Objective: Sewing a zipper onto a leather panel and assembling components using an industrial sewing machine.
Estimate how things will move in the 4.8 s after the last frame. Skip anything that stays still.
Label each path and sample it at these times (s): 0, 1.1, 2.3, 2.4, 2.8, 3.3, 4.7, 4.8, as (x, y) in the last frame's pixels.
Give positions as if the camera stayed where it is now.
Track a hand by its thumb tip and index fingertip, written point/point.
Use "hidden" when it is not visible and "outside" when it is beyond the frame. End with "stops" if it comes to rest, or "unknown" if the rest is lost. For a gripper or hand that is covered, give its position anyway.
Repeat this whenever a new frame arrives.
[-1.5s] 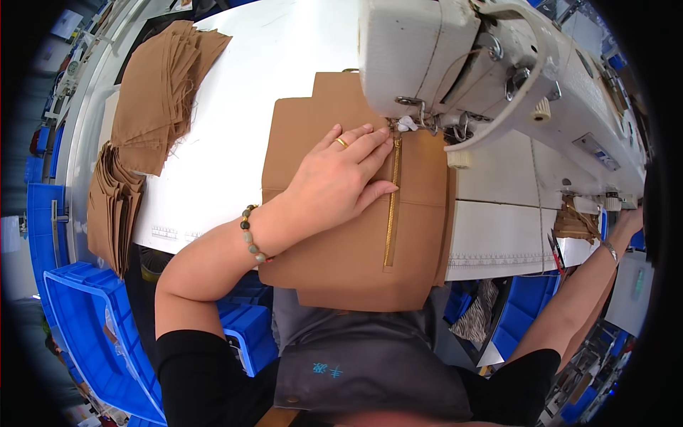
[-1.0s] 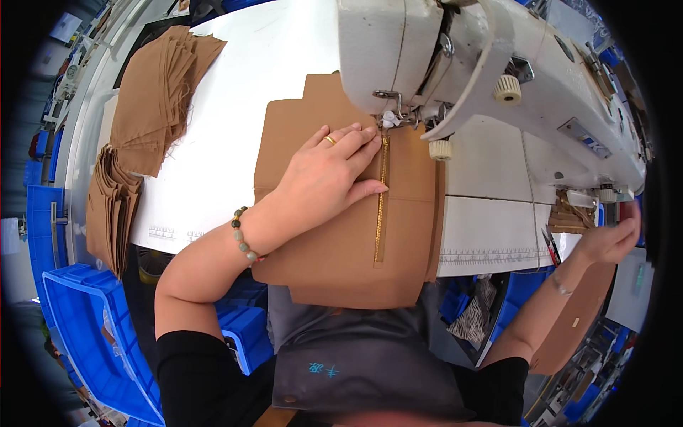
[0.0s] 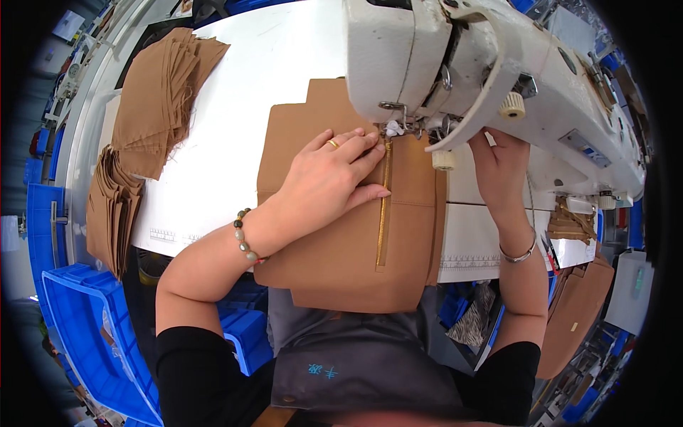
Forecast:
brown leather panel with gold zipper: hidden (350, 204) (352, 199) (352, 198) (352, 192) (352, 191) (349, 186) (349, 185)
right hand: (462, 123)/(455, 115) (403, 175)/(392, 156) (395, 180)/(392, 147) (395, 179)/(391, 147) (394, 176)/(394, 142) (399, 163)/(397, 138) (392, 267)/(390, 258) (391, 268)/(389, 259)

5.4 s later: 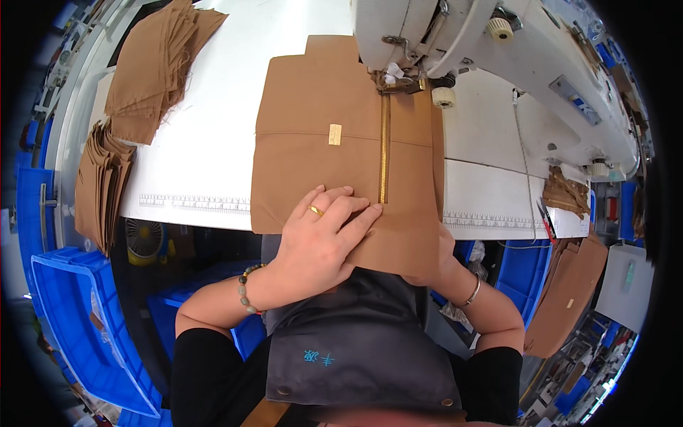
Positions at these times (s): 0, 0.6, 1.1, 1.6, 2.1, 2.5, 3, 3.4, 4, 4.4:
brown leather panel with gold zipper: (349, 143) (349, 143) (348, 144) (349, 143) (349, 143) (351, 129) (352, 104) (352, 100) (351, 98) (353, 79)
left hand: (358, 237)/(377, 210) (353, 235)/(376, 208) (369, 271)/(373, 212) (363, 233)/(374, 195) (368, 225)/(376, 155) (370, 205)/(377, 136) (373, 174)/(374, 107) (374, 172)/(372, 106) (372, 198)/(375, 153) (372, 171)/(376, 129)
right hand: (382, 251)/(377, 229) (382, 250)/(379, 229) (432, 221)/(434, 210) (389, 232)/(383, 207) (392, 222)/(394, 167) (391, 207)/(394, 151) (389, 179)/(391, 130) (387, 177)/(389, 128) (392, 185)/(393, 149) (389, 166)/(392, 131)

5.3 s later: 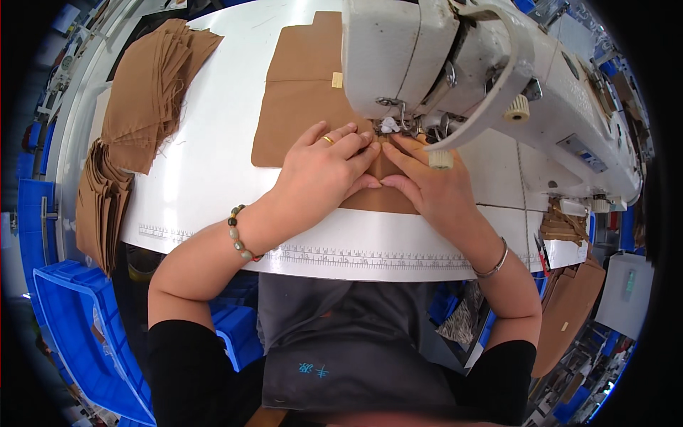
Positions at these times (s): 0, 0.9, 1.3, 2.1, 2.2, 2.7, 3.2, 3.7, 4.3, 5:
brown leather panel with gold zipper: (339, 94) (335, 93) (335, 91) (346, 84) (345, 85) (341, 86) (339, 86) (333, 88) (454, 144) (450, 142)
left hand: (371, 186)/(375, 148) (376, 188)/(378, 143) (376, 186)/(377, 141) (380, 181)/(378, 140) (380, 182)/(377, 140) (379, 183)/(373, 141) (380, 180)/(373, 144) (423, 183)/(423, 149) (338, 185)/(372, 180) (387, 171)/(410, 147)

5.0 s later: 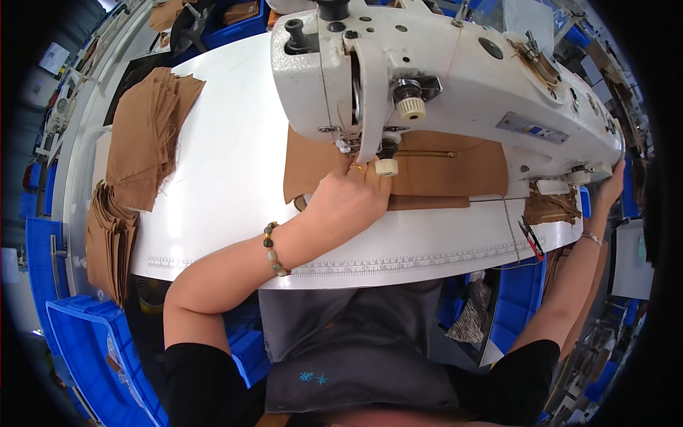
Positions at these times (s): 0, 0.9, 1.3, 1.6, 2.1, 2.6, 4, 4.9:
brown leather panel with gold zipper: (416, 149) (419, 155) (389, 159) (387, 147) (384, 151) (385, 148) (377, 152) (367, 158)
left hand: (362, 186)/(380, 161) (354, 204)/(376, 176) (332, 201)/(346, 172) (322, 174)/(332, 166) (326, 213)/(337, 190) (348, 228)/(339, 193) (327, 168)/(335, 144) (283, 134)/(287, 109)
right hand: (620, 161)/(613, 152) (460, 187)/(462, 163) (450, 250)/(448, 205) (386, 194)/(380, 169) (373, 186)/(370, 176) (372, 173)/(378, 166) (381, 190)/(369, 174) (358, 253)/(364, 185)

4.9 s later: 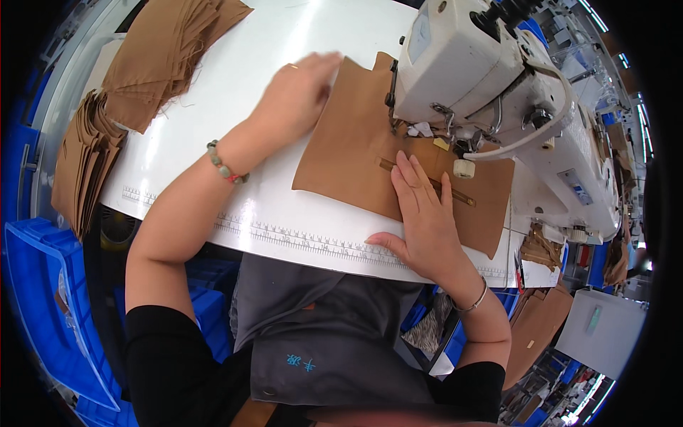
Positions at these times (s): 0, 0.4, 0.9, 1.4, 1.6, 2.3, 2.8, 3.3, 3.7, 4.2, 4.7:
brown leather panel with gold zipper: (411, 147) (417, 150) (421, 142) (423, 143) (425, 143) (423, 139) (420, 139) (423, 143) (428, 145) (437, 152) (442, 157)
left hand: (328, 91)/(342, 67) (355, 188)/(373, 154) (375, 177)/(386, 144) (382, 174)/(391, 142) (383, 174)/(391, 142) (387, 173)/(390, 142) (390, 174)/(392, 144) (385, 177)/(391, 147) (376, 175)/(386, 146) (373, 178)/(381, 147) (369, 169)/(375, 145)
right hand: (368, 239)/(396, 172) (380, 239)/(403, 166) (397, 222)/(416, 153) (619, 227)/(610, 212) (642, 210)/(640, 208) (626, 227)/(620, 222) (620, 238)/(616, 228) (601, 236)/(601, 230) (437, 181)/(442, 176) (403, 169)/(405, 163) (404, 164)/(403, 155)

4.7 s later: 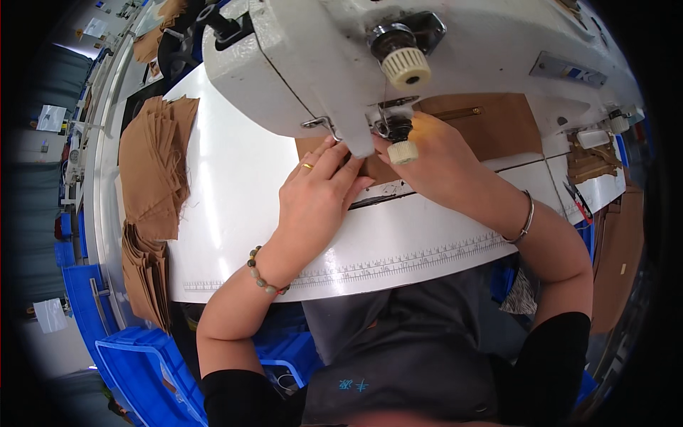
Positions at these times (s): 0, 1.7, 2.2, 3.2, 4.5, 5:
brown leather panel with gold zipper: (427, 126) (412, 205) (414, 207) (412, 205) (415, 200) (411, 200)
left hand: (363, 180)/(355, 155) (357, 189)/(350, 156) (370, 205)/(362, 156) (374, 215)/(364, 158) (365, 213)/(363, 172) (333, 258)/(331, 247)
right hand: (393, 157)/(388, 148) (383, 210)/(377, 165) (388, 208)/(378, 161) (392, 222)/(379, 149) (400, 277)/(389, 232) (432, 283)/(415, 257)

